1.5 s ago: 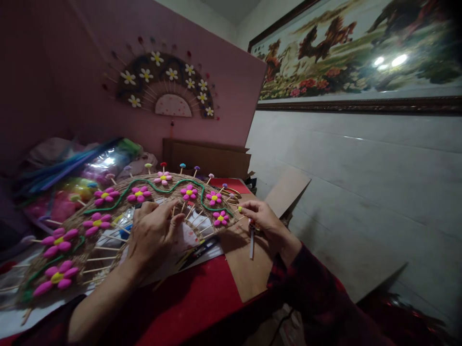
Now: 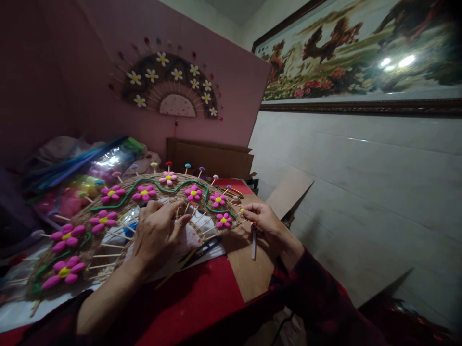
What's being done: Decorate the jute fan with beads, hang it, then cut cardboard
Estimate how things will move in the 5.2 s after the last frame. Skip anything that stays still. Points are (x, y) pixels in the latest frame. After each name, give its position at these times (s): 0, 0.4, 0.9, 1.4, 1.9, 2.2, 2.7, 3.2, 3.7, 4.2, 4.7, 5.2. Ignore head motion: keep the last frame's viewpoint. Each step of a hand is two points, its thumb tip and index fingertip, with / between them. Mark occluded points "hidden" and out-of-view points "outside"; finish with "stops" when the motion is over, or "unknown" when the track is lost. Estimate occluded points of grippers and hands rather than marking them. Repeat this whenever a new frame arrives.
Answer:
small yellow bead: (242, 210) (243, 212) (243, 212) (243, 212) (244, 212) (244, 212) (242, 213) (242, 213) (241, 212) (237, 209) (232, 206) (231, 205)
left hand: (189, 215)/(184, 203) (189, 216)/(183, 202) (189, 216)/(183, 202) (189, 216)/(183, 202) (188, 215)/(182, 203) (188, 216)/(182, 203) (188, 216)/(182, 204) (188, 215)/(182, 203) (189, 214)/(182, 204) (187, 208)/(182, 203) stops
right hand: (240, 211)/(242, 215) (241, 211)/(243, 218) (240, 213)/(242, 218) (239, 212)/(241, 217) (244, 210)/(242, 216) (244, 210)/(244, 209) (242, 212)/(245, 211) (241, 211)/(244, 211) (239, 210)/(244, 211) (235, 209)/(238, 209) (231, 207)/(234, 205) (230, 205)/(232, 205)

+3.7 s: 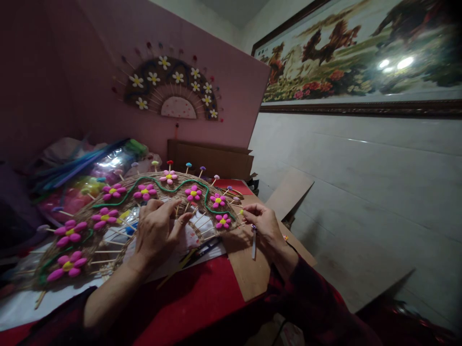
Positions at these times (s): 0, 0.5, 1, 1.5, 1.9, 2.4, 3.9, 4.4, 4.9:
small yellow bead: (241, 211) (237, 209) (233, 206) stops
left hand: (190, 214)/(183, 204) (187, 208)/(183, 203) (186, 205)/(181, 200) (187, 205)/(181, 200) (187, 205)/(180, 200) (185, 205)/(180, 199) (185, 205)/(179, 199) stops
right hand: (239, 210)/(244, 211) (235, 209)/(238, 209) (232, 207)/(234, 206) (230, 205)/(232, 205) (230, 205)/(232, 205) (234, 206)/(231, 205) (238, 205)/(232, 201) (237, 209)/(235, 216) (248, 207)/(241, 208)

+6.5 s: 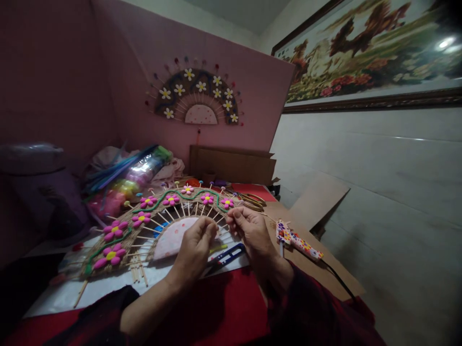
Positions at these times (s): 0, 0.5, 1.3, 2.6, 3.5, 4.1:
left hand: (218, 223)/(217, 233) (222, 226)/(217, 232) (222, 228)/(219, 229) (226, 231)/(225, 231) (222, 228)/(222, 237) (226, 230)/(223, 231)
right hand: (231, 211)/(228, 216) (225, 216)/(223, 219) (238, 207)/(219, 224) (226, 226)/(229, 237) (223, 228)/(226, 242) (221, 225)/(224, 236)

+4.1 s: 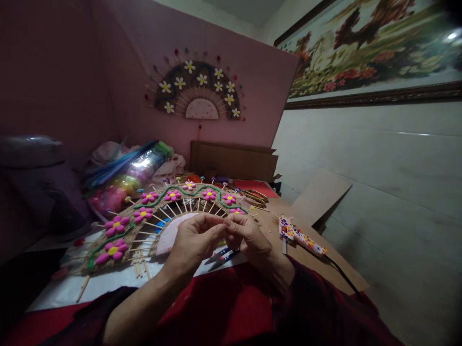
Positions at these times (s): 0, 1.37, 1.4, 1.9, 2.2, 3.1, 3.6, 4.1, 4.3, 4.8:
left hand: (230, 224)/(227, 225) (222, 215)/(223, 221) (223, 215)/(224, 222) (232, 230)/(230, 236) (234, 235)/(232, 234) (225, 225)/(217, 231) (217, 229)/(222, 233) (221, 223)/(227, 235) (228, 229)/(234, 231) (227, 237)/(237, 236)
right hand: (225, 220)/(227, 231) (229, 221)/(230, 229) (228, 223)/(230, 229) (227, 227)/(231, 226) (229, 226)/(231, 226) (227, 220)/(229, 225) (229, 223)/(227, 221) (239, 227)/(237, 241) (240, 229)/(239, 245) (236, 231)/(231, 247)

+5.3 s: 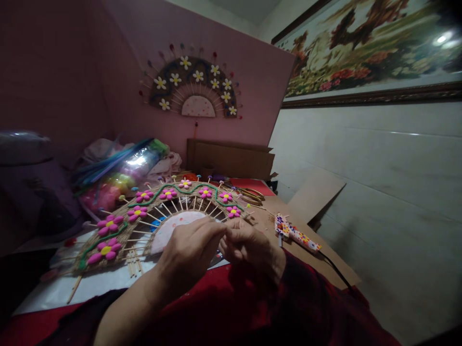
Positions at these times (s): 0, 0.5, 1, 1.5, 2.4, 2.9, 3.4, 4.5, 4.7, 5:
left hand: (221, 235)/(229, 236) (215, 227)/(219, 232) (216, 224)/(222, 235) (223, 223)/(218, 248) (227, 224)/(224, 247) (226, 221)/(217, 243) (228, 225)/(221, 227) (236, 223)/(238, 227) (233, 222)/(236, 227) (227, 221)/(230, 223)
right hand: (228, 230)/(231, 250) (225, 243)/(230, 258) (235, 223)/(229, 251) (232, 220)/(225, 219) (227, 226)/(225, 225) (229, 224)/(229, 228) (224, 222)/(227, 226) (232, 226)/(229, 227) (231, 226)/(229, 229) (231, 224)/(232, 239)

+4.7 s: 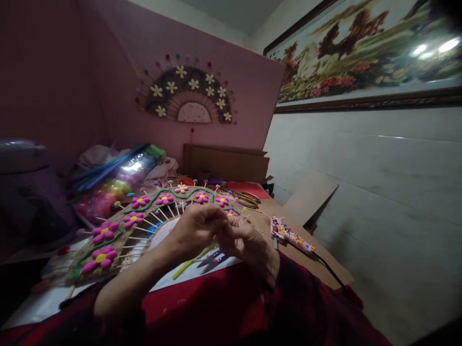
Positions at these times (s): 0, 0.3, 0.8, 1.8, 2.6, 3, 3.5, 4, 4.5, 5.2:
left hand: (229, 225)/(231, 231) (222, 225)/(225, 226) (220, 225)/(226, 223) (220, 235)/(225, 236) (214, 231)/(217, 241) (208, 214)/(205, 233) (219, 223)/(219, 227) (223, 228)/(223, 231) (219, 232)/(228, 237) (228, 241)/(235, 240)
right hand: (227, 229)/(225, 233) (226, 227)/(227, 242) (224, 222)/(244, 256) (230, 232)/(251, 258) (223, 231)/(244, 260) (223, 225)/(219, 229) (223, 225)/(223, 229) (225, 227)/(226, 232) (230, 236)/(223, 237) (225, 235)/(214, 250)

